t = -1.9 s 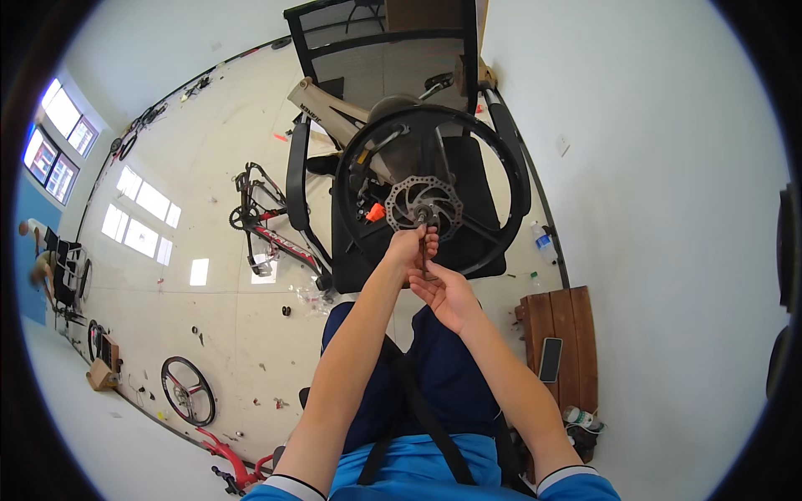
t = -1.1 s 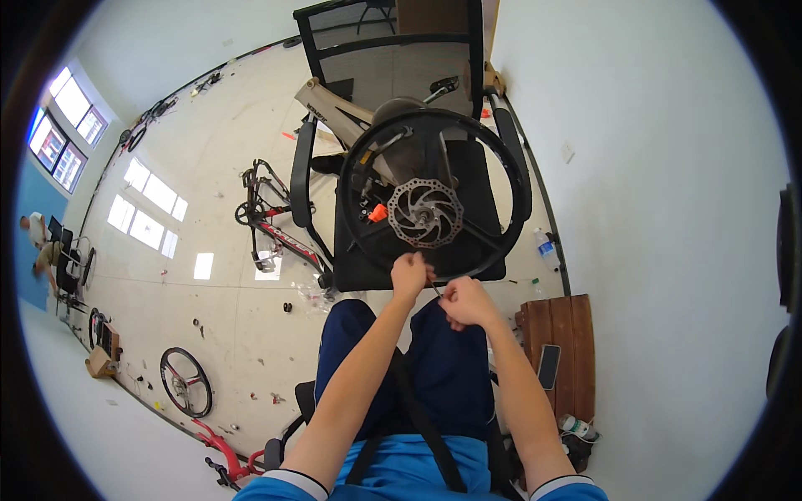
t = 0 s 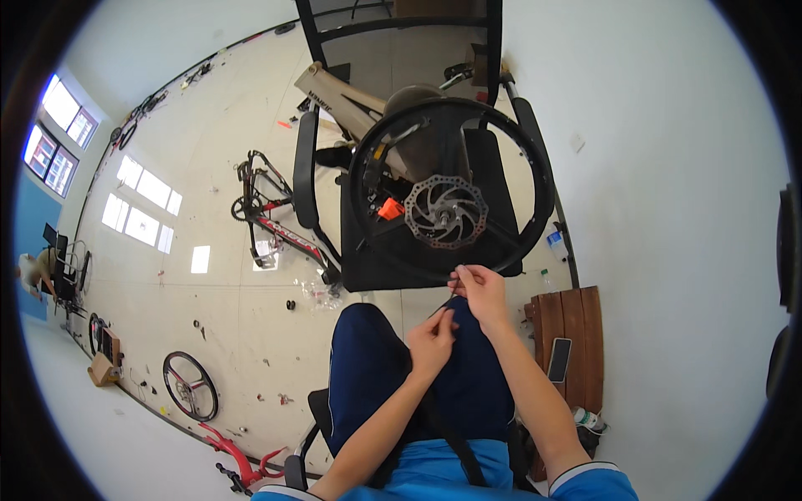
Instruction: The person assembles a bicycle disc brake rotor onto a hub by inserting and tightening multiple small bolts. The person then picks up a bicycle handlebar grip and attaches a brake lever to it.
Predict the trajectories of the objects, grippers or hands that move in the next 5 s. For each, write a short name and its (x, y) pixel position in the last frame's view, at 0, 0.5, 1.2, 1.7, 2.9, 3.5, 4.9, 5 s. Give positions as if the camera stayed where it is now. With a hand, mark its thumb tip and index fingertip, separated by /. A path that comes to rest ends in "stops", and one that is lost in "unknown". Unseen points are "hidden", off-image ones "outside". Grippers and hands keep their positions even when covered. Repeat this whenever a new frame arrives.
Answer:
black hex key: (446, 304) (445, 237) (453, 228) (457, 229) (458, 228) (456, 229) (459, 223) (457, 222)
small rotor bolt: (454, 287) (452, 229) (452, 221) (455, 222) (455, 221) (454, 222) hidden hidden
left hand: (448, 313)/(451, 310) (446, 240)/(445, 236) (453, 233)/(450, 223) (456, 234)/(454, 222) (457, 226)/(459, 224) (453, 227)/(452, 228) (464, 247)/(450, 182) (463, 245)/(449, 181)
right hand: (460, 267)/(456, 268) (459, 229)/(457, 226) (459, 234)/(456, 227) (462, 235)/(460, 226) (464, 232)/(459, 226) (459, 232)/(455, 228) (461, 228)/(461, 226) (458, 224)/(458, 219)

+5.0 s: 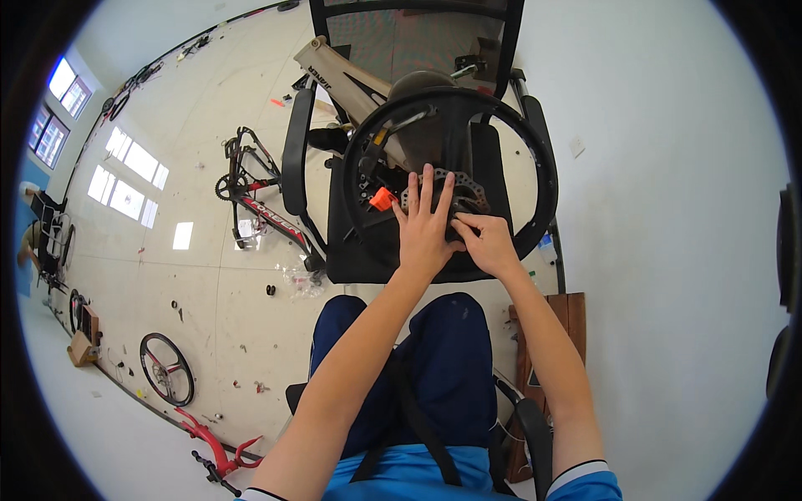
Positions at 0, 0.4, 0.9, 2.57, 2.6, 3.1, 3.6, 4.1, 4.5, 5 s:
black hex key: (456, 220) (457, 218) (512, 227) (460, 221) (460, 221) (459, 218) (459, 213) (470, 173) (505, 221) (501, 233)
left hand: (459, 244)/(453, 176) (458, 244)/(452, 177) (440, 224)/(436, 168) (431, 180)/(428, 178) stops
right hand: (458, 223)/(457, 217) (458, 219)/(458, 212) (491, 222)/(494, 227) (456, 219)/(460, 228) (457, 219)/(461, 228) (457, 220)/(465, 230) (459, 219)/(466, 227) (449, 177)/(468, 180) (484, 216)/(493, 216) (489, 223)/(494, 226)

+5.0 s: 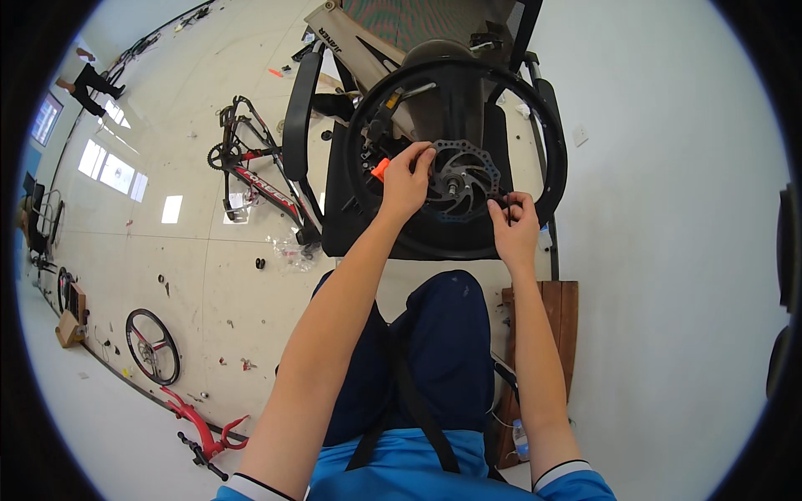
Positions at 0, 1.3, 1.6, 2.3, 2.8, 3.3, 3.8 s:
black hex key: (508, 212) (500, 210) (499, 209) (512, 201) (480, 185) (475, 178) (473, 176)
right hand: (496, 200)/(500, 204) (489, 202)/(489, 208) (489, 202)/(490, 207) (505, 190)/(500, 197) (485, 187)/(484, 185) (479, 183)/(479, 179) (480, 182)/(479, 179)

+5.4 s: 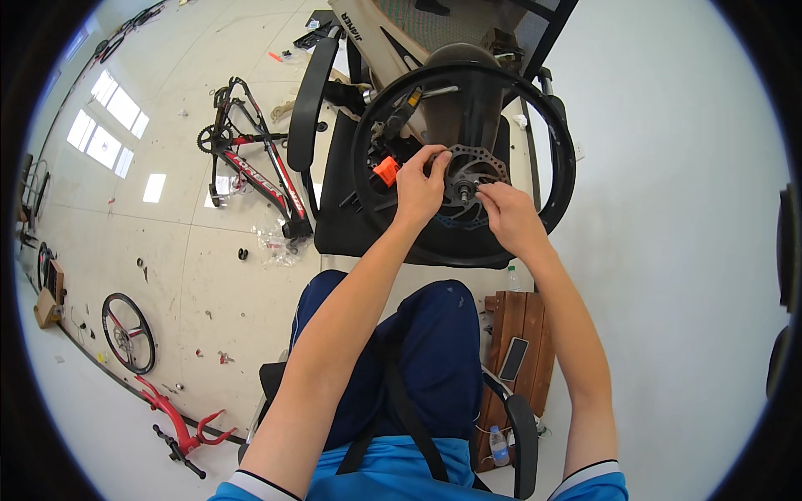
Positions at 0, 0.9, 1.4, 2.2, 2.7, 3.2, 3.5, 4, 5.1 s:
black hex key: (482, 187) (476, 197) (482, 209) (478, 207) (466, 215) (459, 212) (464, 232) (403, 303) (382, 292)
left hand: (448, 154)/(446, 154) (443, 157)/(440, 156) (442, 156)/(439, 155) (444, 158)/(440, 157) (444, 159)/(440, 156) (442, 158)/(438, 155) (441, 159)/(439, 157) (379, 261)/(381, 260) (413, 226)/(421, 216)
right hand: (482, 196)/(481, 191) (473, 200)/(473, 196) (483, 215)/(480, 209) (478, 214)/(478, 210) (469, 208)/(454, 211) (469, 205)/(452, 206) (471, 220)/(455, 230) (407, 295)/(398, 306) (379, 295)/(372, 306)

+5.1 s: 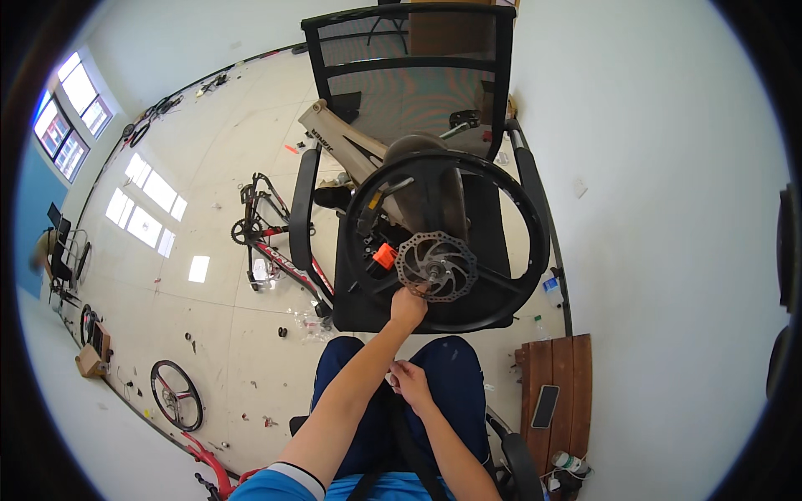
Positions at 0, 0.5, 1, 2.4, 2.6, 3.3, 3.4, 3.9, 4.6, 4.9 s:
black hex key: (393, 359) (390, 353) (391, 359) (433, 285) (431, 279) (435, 283) (436, 289) (434, 284) (442, 294) (439, 288)
small rotor bolt: hidden (417, 272) (432, 253) (439, 254) (439, 253) hidden hidden hidden hidden hidden
left hand: (420, 298)/(427, 288) (413, 278)/(412, 273) (428, 257)/(428, 252) (433, 255)/(439, 252) (434, 256)/(439, 252) (430, 270)/(435, 255) (430, 269)/(435, 256) (431, 268)/(432, 253) (430, 275)/(436, 260) (427, 276)/(428, 260)
right hand: (391, 362)/(385, 372) (386, 364)/(382, 372) (389, 373)/(385, 379) (439, 291)/(435, 282) (434, 291)/(431, 281) (422, 279)/(423, 271) (423, 281)/(421, 272) (429, 282)/(430, 279) (430, 286)/(423, 273) (426, 282)/(430, 275)

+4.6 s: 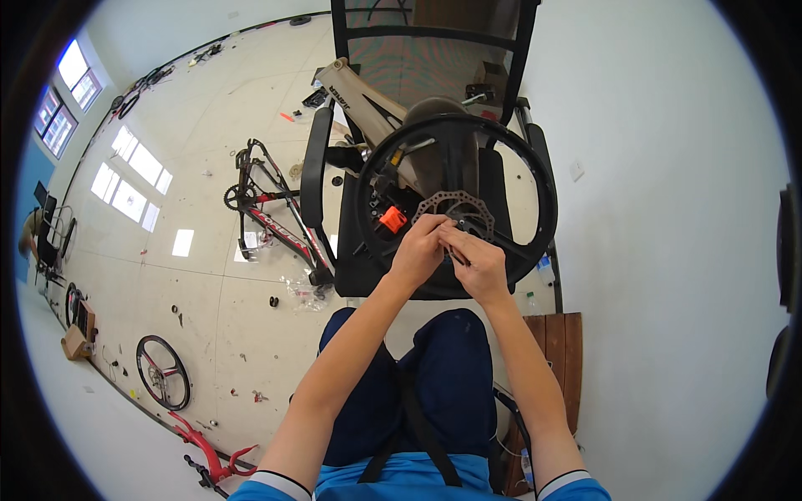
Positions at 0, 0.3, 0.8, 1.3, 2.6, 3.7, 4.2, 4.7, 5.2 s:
left hand: (443, 238)/(451, 222) (441, 238)/(444, 221) (440, 236)/(446, 217) (443, 257)/(434, 237) (423, 258)/(430, 249) (440, 265)/(448, 251) (432, 265)/(438, 250) (436, 266)/(447, 258) (449, 261)/(450, 248)

